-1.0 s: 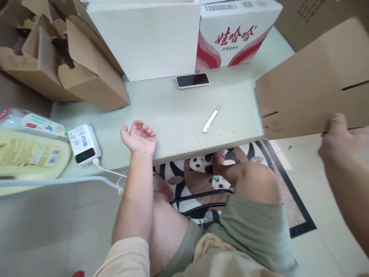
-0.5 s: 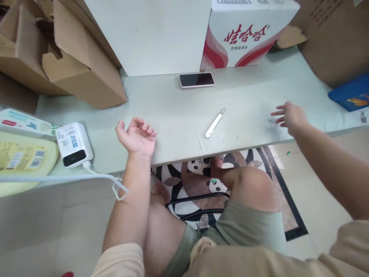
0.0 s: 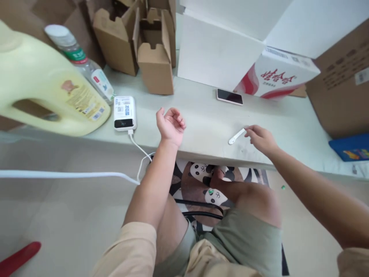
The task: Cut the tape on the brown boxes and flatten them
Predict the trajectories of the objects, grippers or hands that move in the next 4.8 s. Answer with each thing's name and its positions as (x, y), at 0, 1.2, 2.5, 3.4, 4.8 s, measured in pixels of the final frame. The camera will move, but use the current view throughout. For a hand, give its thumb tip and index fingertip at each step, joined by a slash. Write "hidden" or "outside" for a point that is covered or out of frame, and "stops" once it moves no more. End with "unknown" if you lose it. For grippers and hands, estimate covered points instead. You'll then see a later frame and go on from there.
small taped brown box: (155, 55) (220, 129) (195, 114) (216, 116) (208, 118)
left hand: (160, 104)/(175, 114) (174, 99)/(184, 112) (181, 99)/(181, 101) unknown
right hand: (247, 132)/(244, 132) (238, 132)/(242, 121) (249, 134)/(239, 122) (247, 136)/(254, 120) (231, 140)/(231, 142)

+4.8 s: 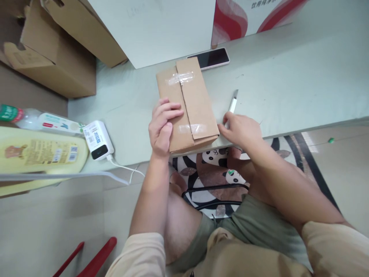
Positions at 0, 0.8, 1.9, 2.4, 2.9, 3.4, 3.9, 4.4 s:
white utility knife: (232, 109) (230, 137) (216, 153) (221, 154) (222, 153) (223, 149) (270, 104) (236, 108)
left hand: (170, 125)/(183, 116) (176, 120)/(189, 110) (179, 119)/(191, 110) (179, 121)/(191, 111) (179, 120)/(191, 109) (179, 122)/(190, 109) (178, 123)/(186, 111) (168, 128)/(175, 115)
right hand: (220, 124)/(224, 123) (233, 152)/(223, 154) (216, 181)/(213, 190) (220, 185)/(215, 193) (218, 180)/(215, 189) (222, 176)/(217, 188) (250, 113)/(246, 115) (216, 122)/(215, 117)

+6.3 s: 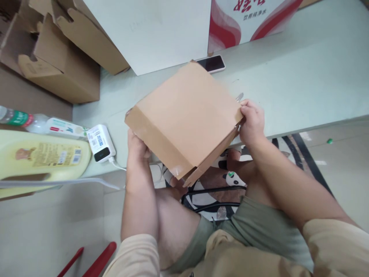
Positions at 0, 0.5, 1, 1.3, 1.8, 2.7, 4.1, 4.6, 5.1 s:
small taped brown box: (184, 122) (189, 130) (193, 139) (174, 115) (181, 112) outside hidden hidden hidden
small taped brown box: (62, 63) (62, 63) (62, 63) (62, 63) (62, 63) (62, 63) (62, 63) (79, 70) (177, 98)

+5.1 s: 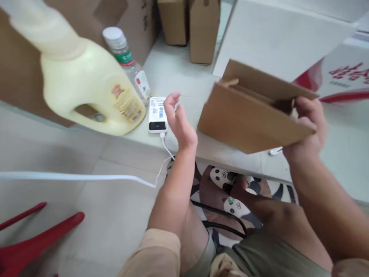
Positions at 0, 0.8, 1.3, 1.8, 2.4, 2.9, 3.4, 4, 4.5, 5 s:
small taped brown box: (257, 112) (247, 122) (246, 127) (247, 126) (249, 128) (249, 127) (230, 119) (259, 94) (261, 99) (266, 119)
left hand: (174, 102)/(179, 96) (259, 113)/(246, 99) (257, 118)/(244, 93) (252, 115)/(242, 111) (250, 116)/(241, 113) (247, 114)/(242, 112) (230, 107)/(233, 105) (241, 107)/(243, 115) (241, 111)/(239, 117) (256, 122)/(244, 107)
right hand: (292, 118)/(293, 102) (311, 147)/(305, 126) (301, 145)/(310, 125) (298, 147)/(299, 132) (304, 145)/(293, 136) (310, 146)/(292, 135) (307, 143)/(298, 125) (299, 154)/(305, 125) (318, 155)/(309, 130) (307, 154)/(295, 138)

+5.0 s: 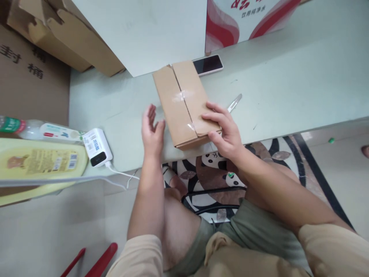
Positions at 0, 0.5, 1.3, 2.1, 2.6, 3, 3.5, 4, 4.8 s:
white utility knife: (233, 105) (233, 105) (228, 93) (201, 126) (200, 125) (217, 126) (228, 145) (242, 167) (207, 179)
left hand: (165, 119)/(155, 106) (166, 129)/(175, 117) (167, 124)/(174, 116) (164, 133)/(173, 114) (169, 132)/(178, 114) (171, 135)/(182, 116) (170, 136)/(180, 117) (170, 136)/(180, 118) (170, 133)/(181, 115)
right hand: (208, 133)/(200, 118) (223, 109)/(216, 107) (242, 99)/(219, 91) (200, 130)/(191, 121) (193, 130)/(188, 120) (213, 117)/(203, 124) unknown

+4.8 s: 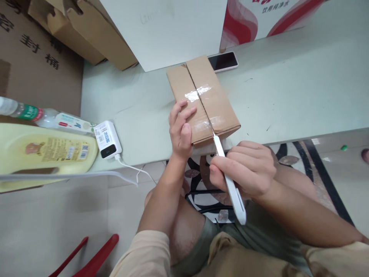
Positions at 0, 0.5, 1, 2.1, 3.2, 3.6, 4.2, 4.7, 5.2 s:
small taped brown box: (202, 102) (203, 100) (205, 100) (206, 102) (204, 100) (197, 103) (195, 102) (209, 99) (206, 99)
white utility knife: (229, 175) (220, 152) (237, 169) (245, 173) (251, 116) (247, 116) (265, 104) stops
left hand: (185, 127)/(196, 110) (188, 126)/(197, 110) (188, 127)/(197, 109) (190, 125)/(200, 108) (188, 126)/(197, 108) (181, 132)/(188, 113) (169, 118)/(169, 122) (173, 128)/(176, 116) (185, 136)/(174, 112)
right hand: (209, 165)/(211, 168) (204, 153)/(201, 150) (215, 162)/(216, 166) (217, 159)/(218, 167) (243, 124)/(245, 110) (235, 127)/(239, 106) (235, 128)/(229, 134) (238, 127)/(231, 105) (226, 126)/(233, 111)

